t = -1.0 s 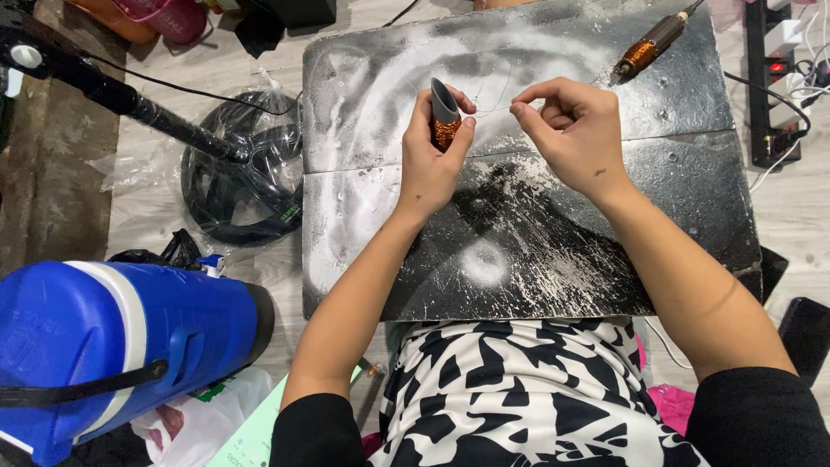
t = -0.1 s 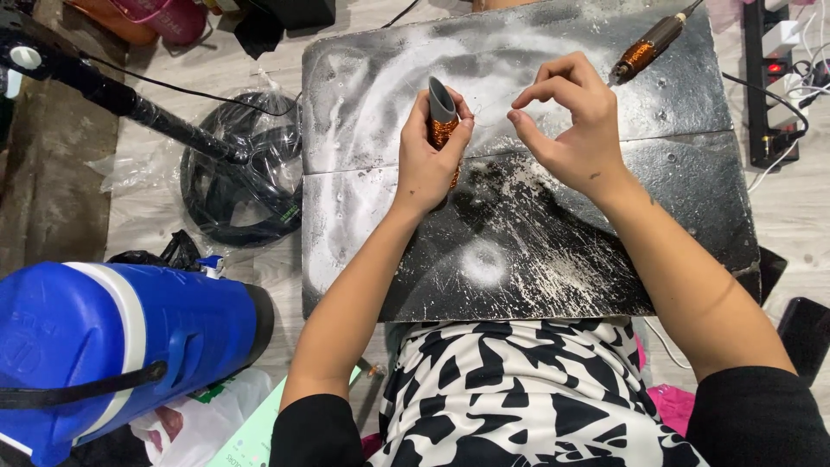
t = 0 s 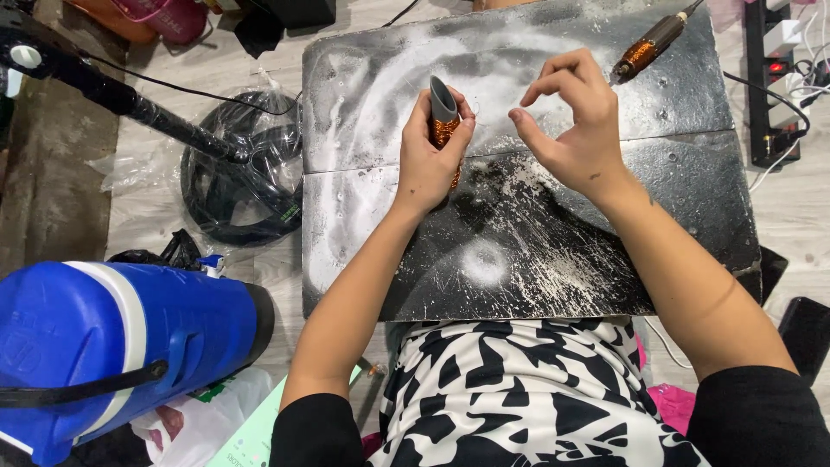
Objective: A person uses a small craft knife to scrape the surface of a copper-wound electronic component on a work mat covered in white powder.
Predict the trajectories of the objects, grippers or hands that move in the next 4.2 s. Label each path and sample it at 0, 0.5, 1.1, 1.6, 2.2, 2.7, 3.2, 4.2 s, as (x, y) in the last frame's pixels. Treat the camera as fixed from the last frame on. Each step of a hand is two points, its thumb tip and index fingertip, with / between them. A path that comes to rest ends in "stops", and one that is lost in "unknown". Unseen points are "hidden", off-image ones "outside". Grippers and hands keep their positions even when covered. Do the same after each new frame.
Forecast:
copper-wound gray tube: (445, 122) (445, 125) (449, 128) (451, 130) (449, 128) (449, 126) (452, 128) (466, 129)
thin silver wire: (494, 110) (490, 104) (490, 120) (493, 116) (492, 114) (489, 117) (486, 126) (511, 101)
left hand: (471, 124)/(464, 100) (472, 122)/(464, 97) (475, 126)/(469, 101) (476, 127)/(474, 105) (476, 128)/(469, 102) (476, 125)/(468, 101) (476, 124)/(472, 106) (489, 131)/(486, 109)
right hand: (517, 114)/(530, 105) (495, 131)/(504, 127) (507, 124)/(505, 122) (511, 116)/(508, 114) (511, 113)/(505, 107) (508, 120)/(500, 115) (496, 131)/(496, 122) (535, 88)/(530, 91)

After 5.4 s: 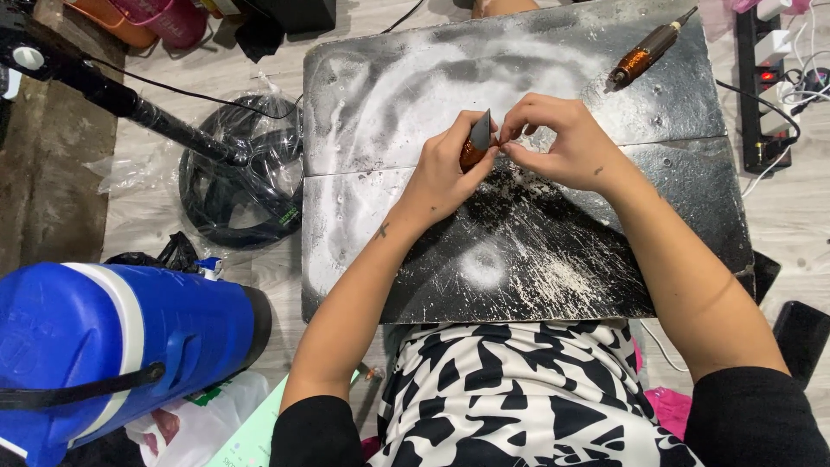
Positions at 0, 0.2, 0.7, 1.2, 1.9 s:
copper-wound gray tube: (475, 144) (477, 144) (462, 133) stops
thin silver wire: (501, 144) (502, 148) (500, 133) (504, 140) (518, 126)
left hand: (492, 148)/(493, 129) (494, 154)/(497, 133) (487, 148)/(486, 129) (483, 138)/(480, 119) (485, 143)/(482, 122)
right hand: (505, 147)/(502, 141) (506, 152)/(503, 147) (518, 127)/(509, 124) (518, 140)/(529, 155) (510, 144)/(536, 109)

